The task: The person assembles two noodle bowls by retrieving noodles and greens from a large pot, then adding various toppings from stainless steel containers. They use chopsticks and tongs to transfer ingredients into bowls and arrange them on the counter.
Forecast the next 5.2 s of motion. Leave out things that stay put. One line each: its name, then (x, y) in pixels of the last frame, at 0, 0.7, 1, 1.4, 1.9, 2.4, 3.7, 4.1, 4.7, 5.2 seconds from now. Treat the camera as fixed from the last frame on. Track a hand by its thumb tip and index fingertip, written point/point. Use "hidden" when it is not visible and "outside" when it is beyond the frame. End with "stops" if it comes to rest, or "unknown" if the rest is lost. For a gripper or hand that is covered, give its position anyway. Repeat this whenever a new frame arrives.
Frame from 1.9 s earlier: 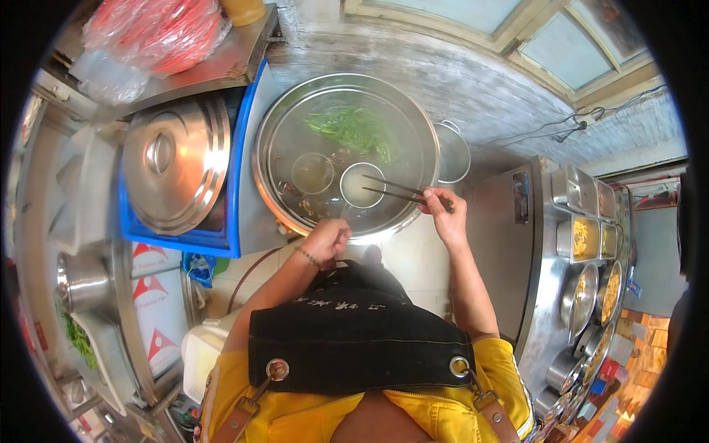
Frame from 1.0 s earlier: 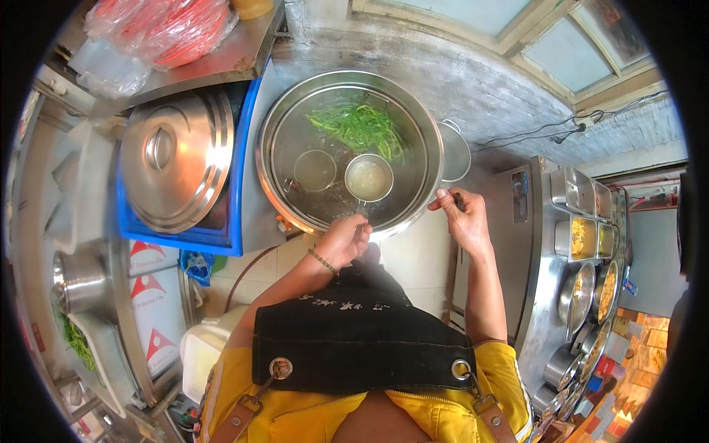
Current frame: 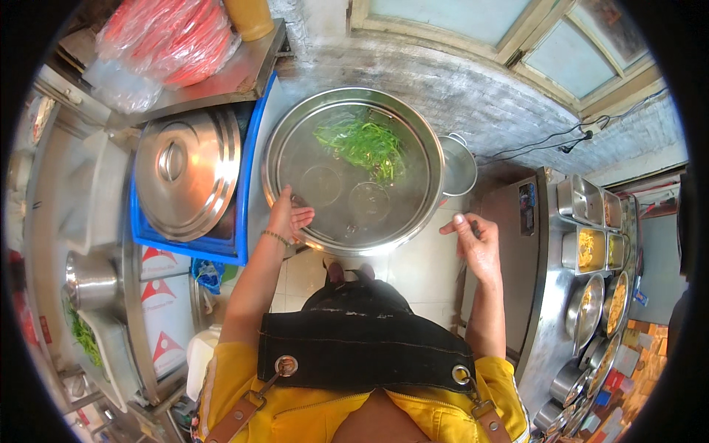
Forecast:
long dark chopsticks: (470, 238) (453, 257) (416, 262) (403, 282) (380, 274) (322, 315) (400, 305) hidden hidden hidden
wood-handled metal noodle strainer: (320, 186) (328, 182) (332, 181) (334, 163) (314, 187) (307, 191) (348, 180) (346, 173) (292, 137) (215, 130)
stainless steel bowl: (72, 280) (72, 280) (72, 280) (72, 280) (72, 280) (81, 267) (198, 252) (254, 237) (252, 220) (190, 229)
portion of white noodles: (325, 188) (331, 186) (333, 184) (327, 163) (306, 193) (292, 191) (334, 175) (334, 177) (266, 200) (214, 220)
left hand: (287, 188)/(301, 201) (320, 211)/(321, 214) (341, 240)/(344, 247) (373, 250)/(388, 247) (150, 278)/(157, 277) (85, 285)/(93, 292) (193, 278)/(192, 266) (240, 252)/(241, 240) (241, 235)/(241, 219) (190, 248)/(192, 234)
right hand: (458, 212)/(447, 231) (427, 221)/(426, 238) (360, 224)/(364, 238) (359, 218)/(358, 230) (346, 222)/(344, 220) (315, 245)/(316, 251) (378, 242)/(379, 244) (383, 242)/(386, 248) (346, 256)/(354, 246) (272, 257)/(277, 237)

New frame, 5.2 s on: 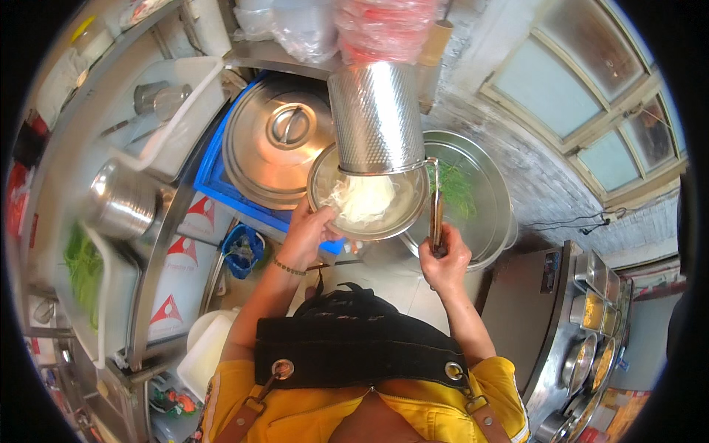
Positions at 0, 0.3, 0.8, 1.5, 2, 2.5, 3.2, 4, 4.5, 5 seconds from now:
long dark chopsticks: hidden hidden hidden (207, 152) (442, 160) (459, 183) (453, 185) (472, 184) (516, 172) (520, 175)
wood-handled metal noodle strainer: (377, 119) (340, 93) (200, 93) (166, 124) (166, 124) hidden hidden hidden hidden hidden
stainless steel bowl: (368, 190) (320, 202) (237, 215) (224, 240) (310, 209) (378, 217) (381, 224) (382, 236) (386, 231) (392, 217)
portion of white noodles: (364, 195) (315, 205) (235, 219) (223, 243) (308, 212) (376, 219) (378, 225) (380, 235) (385, 229) (389, 217)
large bunch of leafy greens: (454, 188) (454, 188) (454, 188) (454, 188) (454, 188) (454, 188) (440, 177) (436, 174) (465, 145) (468, 148)
left hand: (332, 211)/(335, 199) (288, 227)/(287, 207) (218, 248)/(214, 233) (208, 264)/(207, 256) (276, 232)/(278, 219) (344, 235)/(345, 223) (349, 246)/(347, 231) (349, 250)/(350, 243) (351, 242)/(353, 237) (361, 227)/(363, 220)
right hand: (428, 242)/(439, 227) (391, 232)/(401, 215) (236, 167)/(241, 166) (193, 63)/(189, 87) (462, 136)/(448, 152) (467, 180)/(463, 187) (458, 184)/(455, 179) (506, 187)/(495, 188) (546, 185)/(535, 182) (551, 184)/(539, 182)

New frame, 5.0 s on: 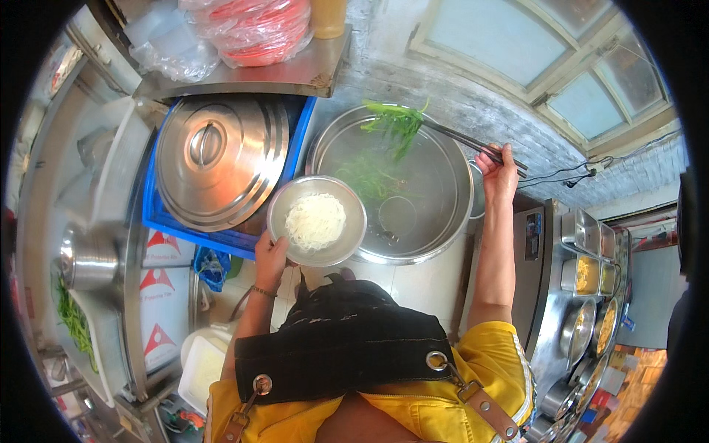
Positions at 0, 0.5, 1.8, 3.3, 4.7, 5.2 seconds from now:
long dark chopsticks: (468, 141) (496, 127) (450, 171) (395, 171) (421, 154) (389, 167)
stainless steel bowl: (317, 220) (336, 205) (299, 193) (269, 240) (283, 231) (275, 245)
portion of white noodles: (315, 220) (334, 206) (286, 181) (256, 226) (272, 216) (263, 232)
large bunch of leafy greens: (395, 122) (408, 100) (306, 197) (278, 244) (291, 234) (283, 249)
left hand: (284, 239)/(287, 229) (308, 220)/(310, 212) (276, 222)/(275, 211) (247, 274)/(245, 261) (259, 263)/(257, 252) (252, 278)/(251, 266)
right hand: (510, 146)/(494, 146) (548, 144)/(528, 139) (484, 171)/(476, 168) (409, 164)/(407, 168) (447, 151)/(440, 153) (407, 162)/(404, 165)

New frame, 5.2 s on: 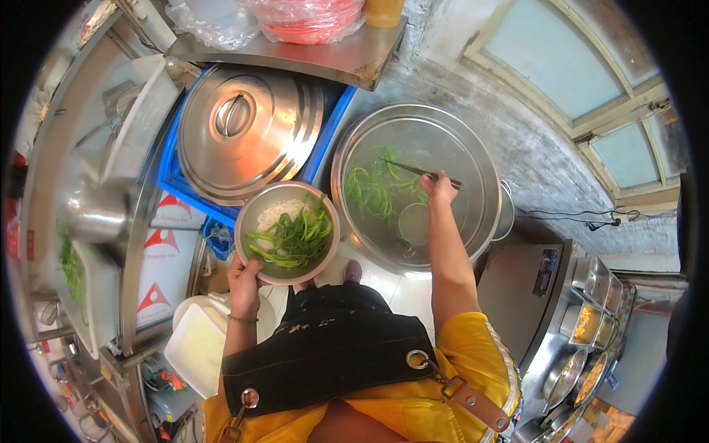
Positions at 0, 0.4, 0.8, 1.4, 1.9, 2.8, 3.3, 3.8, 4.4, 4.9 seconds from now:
long dark chopsticks: (421, 172) (455, 172) (487, 163) (483, 190) (451, 213) (478, 333) (496, 436) outside outside (513, 428)
stainless steel bowl: (287, 233) (304, 222) (321, 212) (363, 191) (359, 196) (396, 248) (446, 332) (501, 399) (508, 435) (513, 429)
portion of white noodles: (277, 217) (295, 205) (315, 192) (347, 171) (353, 164) (405, 212) (462, 302) (513, 385) hidden hidden
large bunch of leafy greens: (295, 237) (310, 227) (327, 216) (366, 199) (355, 198) (390, 252) (439, 336) (501, 400) (508, 436) (512, 430)
small bunch of leafy greens: (385, 168) (405, 161) (429, 140) (387, 178) (374, 178) (412, 233) (459, 322) (503, 396) (510, 437) hidden
left hand: (257, 262)/(258, 249) (273, 248)/(275, 234) (289, 232)/(291, 218) (328, 206)/(331, 196) (323, 216)/(325, 204) (346, 253)/(354, 236) (397, 315)/(409, 302) (487, 381)/(494, 376) (500, 425)/(502, 416) (432, 332)/(434, 333)
right hand: (440, 171)/(437, 173) (484, 178)/(476, 176) (530, 180)/(519, 175) (548, 194)/(531, 188) (477, 226)/(472, 212) (491, 356)/(495, 340) outside outside outside (519, 442)/(517, 435)

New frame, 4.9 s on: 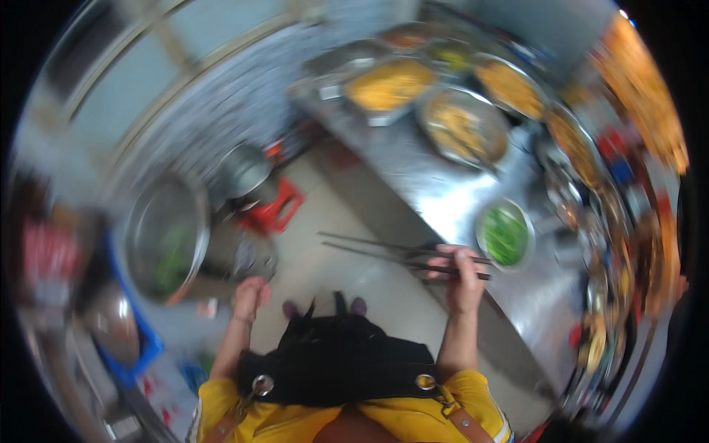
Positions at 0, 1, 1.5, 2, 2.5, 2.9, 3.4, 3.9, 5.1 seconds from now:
long dark chopsticks: (410, 256) (180, 217) (171, 220) (188, 222) (185, 241) (160, 202) (176, 255) hidden hidden
wood-handled metal noodle strainer: hidden (164, 246) (152, 247) (130, 250) (133, 251) (134, 249) (93, 237) (138, 234) (154, 275)
portion of white noodles: hidden hidden (179, 247) (159, 247) (162, 248) (159, 246) (114, 228) (150, 228) (161, 271)
left hand: (259, 285)/(263, 283) (196, 262)/(199, 263) (189, 268)/(188, 269) (174, 282)/(177, 281) (177, 280)/(179, 281) (172, 270)/(173, 271) (143, 259)/(146, 254) (161, 274)/(172, 274) outside
right hand: (461, 251)/(444, 249) (176, 214)/(182, 212) (167, 212)/(173, 214) (187, 227)/(189, 226) (184, 237)/(186, 235) (157, 188)/(165, 192) (150, 239)/(162, 253) (180, 229)/(183, 232) (174, 270)/(180, 273)

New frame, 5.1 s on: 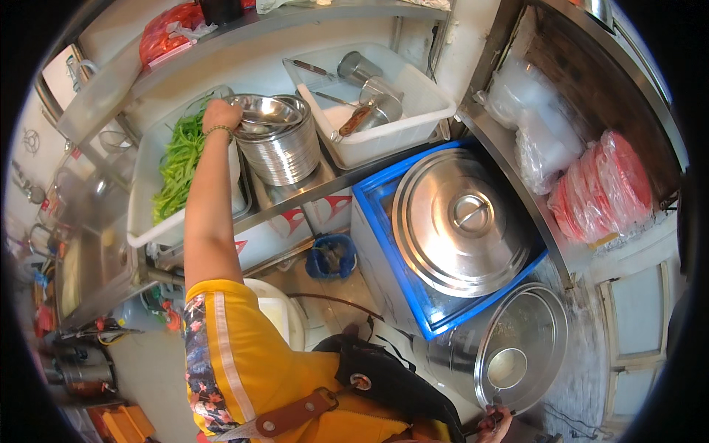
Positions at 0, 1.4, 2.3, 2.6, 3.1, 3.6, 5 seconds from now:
long dark chopsticks: hidden outside hidden hidden hidden (396, 190) (520, 357)
wood-handled metal noodle strainer: (506, 367) (532, 374) (568, 325) (585, 278) (438, 128) (338, 91) hidden
stainless steel bowl: (266, 115) (481, 357) (523, 356) (498, 336) (404, 272) (339, 272) (444, 321)
portion of white noodles: (504, 368) (530, 374) (520, 358) (495, 335) (403, 272) (337, 272) (446, 320)
left hand: (237, 113)/(226, 113) (463, 354)/(466, 341) (499, 357)/(505, 346) (465, 337)/(476, 319) (365, 279)/(369, 268) (309, 284)/(312, 284) (414, 324)/(420, 313)
right hand: (503, 405)/(497, 407) (497, 422)/(493, 426) (499, 416)/(506, 416) (504, 400)/(514, 396) (471, 258)/(465, 262) (372, 109)/(373, 121) (529, 363)/(525, 363)

